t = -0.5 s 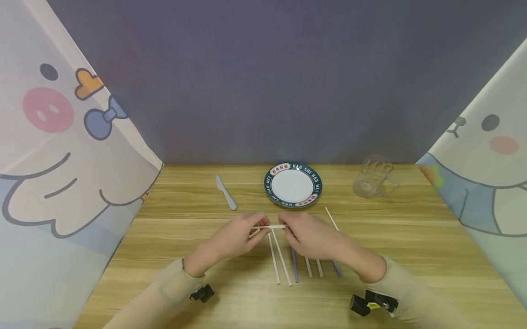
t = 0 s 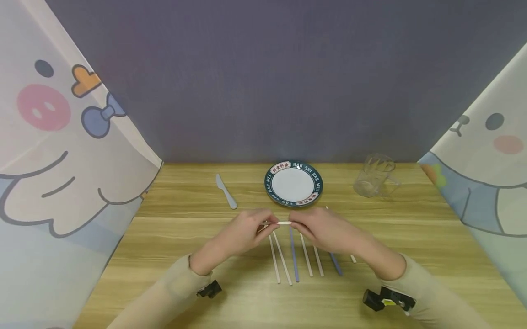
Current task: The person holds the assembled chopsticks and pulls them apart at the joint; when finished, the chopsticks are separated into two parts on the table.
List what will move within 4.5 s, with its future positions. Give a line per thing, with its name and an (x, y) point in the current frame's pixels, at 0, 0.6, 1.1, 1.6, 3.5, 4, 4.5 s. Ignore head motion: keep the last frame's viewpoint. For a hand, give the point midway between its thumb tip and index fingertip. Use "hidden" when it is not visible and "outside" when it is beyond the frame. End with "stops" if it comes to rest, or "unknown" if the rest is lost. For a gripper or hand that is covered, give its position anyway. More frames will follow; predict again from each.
white chopstick tip half: (270, 224) (275, 221) (279, 220) (281, 219) (277, 209) (256, 205) (243, 212)
white chopstick handle half: (290, 223) (295, 222) (297, 221) (299, 219) hidden (347, 198) (363, 209)
left hand: (277, 229) (280, 228) (281, 228) (283, 227) (277, 221) (254, 216) (242, 219)
right hand: (295, 233) (300, 232) (303, 232) (307, 230) unknown

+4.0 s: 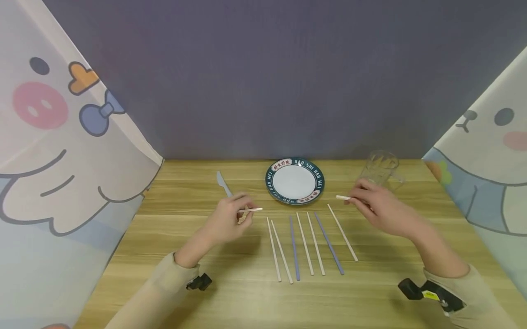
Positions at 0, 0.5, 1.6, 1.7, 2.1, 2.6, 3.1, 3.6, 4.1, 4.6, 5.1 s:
white chopstick tip half: hidden (236, 217) (238, 223) (237, 226) (228, 233) stops
white chopstick handle half: (348, 198) (365, 211) (364, 219) (363, 219) (368, 222) stops
white chopstick tip half: (270, 233) (270, 233) (270, 233) (270, 233) (270, 233) (270, 233) (270, 233) (270, 238) (265, 233) (275, 217) (282, 216)
white chopstick handle half: (277, 265) (277, 265) (277, 265) (277, 265) (277, 265) (277, 265) (277, 265) (276, 265) (278, 255) (294, 217) (296, 214)
left hand: (254, 215) (242, 218) (240, 227) (239, 228) (240, 225) (259, 225) (271, 236) (271, 246) (269, 246) (283, 222) (287, 222)
right hand: (351, 208) (370, 215) (367, 222) (367, 222) (364, 219) (336, 216) (294, 238) (276, 267) (285, 267) (299, 226) (302, 224)

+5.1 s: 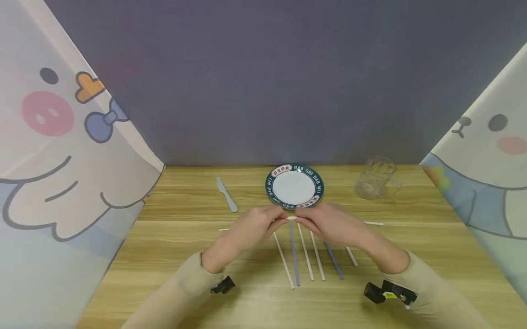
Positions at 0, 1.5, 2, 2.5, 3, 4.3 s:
white chopstick tip half: (282, 218) (236, 208) (234, 217) (238, 229) (241, 236) hidden
white chopstick handle half: (296, 218) (351, 194) (374, 206) (364, 221) (363, 227) (374, 228)
left hand: (287, 225) (240, 213) (236, 220) (239, 235) (239, 242) (268, 235)
right hand: (302, 228) (353, 206) (377, 210) (370, 226) (369, 231) (322, 235)

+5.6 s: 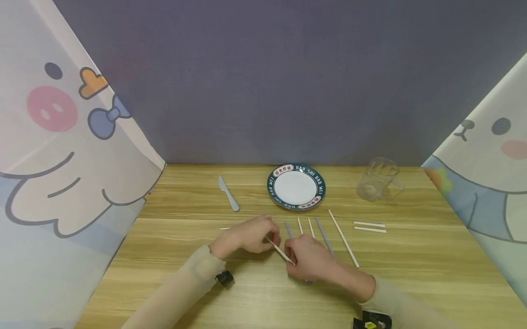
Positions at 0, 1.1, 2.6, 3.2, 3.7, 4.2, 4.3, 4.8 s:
white chopstick tip half: (273, 244) (288, 221) (290, 219) (291, 219) (295, 214) (258, 204) (252, 206) (244, 228)
white chopstick handle half: (289, 260) (300, 221) (302, 218) (303, 220) (307, 212) (356, 189) (363, 190) (376, 217)
left hand: (273, 251) (289, 227) (290, 226) (291, 226) (300, 220) (260, 210) (257, 213) (247, 233)
right hand: (290, 267) (304, 230) (307, 230) (309, 230) (311, 224) (354, 204) (363, 203) (376, 223)

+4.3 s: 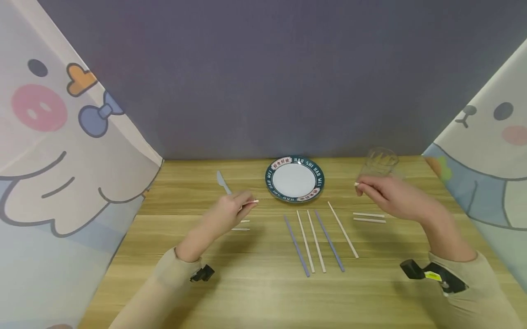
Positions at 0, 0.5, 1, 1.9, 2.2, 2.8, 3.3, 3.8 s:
white chopstick tip half: (249, 203) (239, 226) (243, 238) hidden hidden hidden (228, 236) (228, 236)
white chopstick handle half: (360, 185) (374, 213) (367, 228) stops
blue chopstick tip half: (291, 231) (291, 231) (291, 231) (291, 231) (290, 234) (289, 231) (292, 219) (277, 211)
blue chopstick handle half: (303, 261) (303, 261) (303, 261) (303, 261) (301, 263) (300, 240) (309, 219) (326, 207)
left hand: (254, 208) (245, 229) (244, 243) (267, 233) (284, 234) (288, 237) (295, 225) (280, 218)
right hand: (361, 196) (375, 216) (371, 231) (331, 235) (298, 251) (301, 246) (303, 225) (320, 212)

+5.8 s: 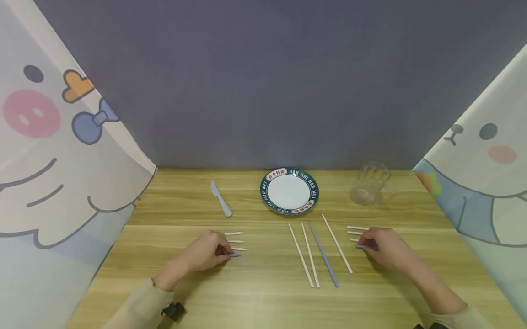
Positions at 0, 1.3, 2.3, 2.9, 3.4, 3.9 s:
white chopstick tip half: (296, 239) (296, 245) (284, 224) (288, 217) (286, 220) (250, 210)
white chopstick handle half: (307, 271) (307, 272) (304, 227) (304, 218) (298, 223) (347, 195)
left hand: (227, 263) (294, 247) (291, 233) (294, 226) (290, 231) (257, 220)
right hand: (365, 255) (304, 265) (304, 234) (300, 226) (301, 233) (342, 205)

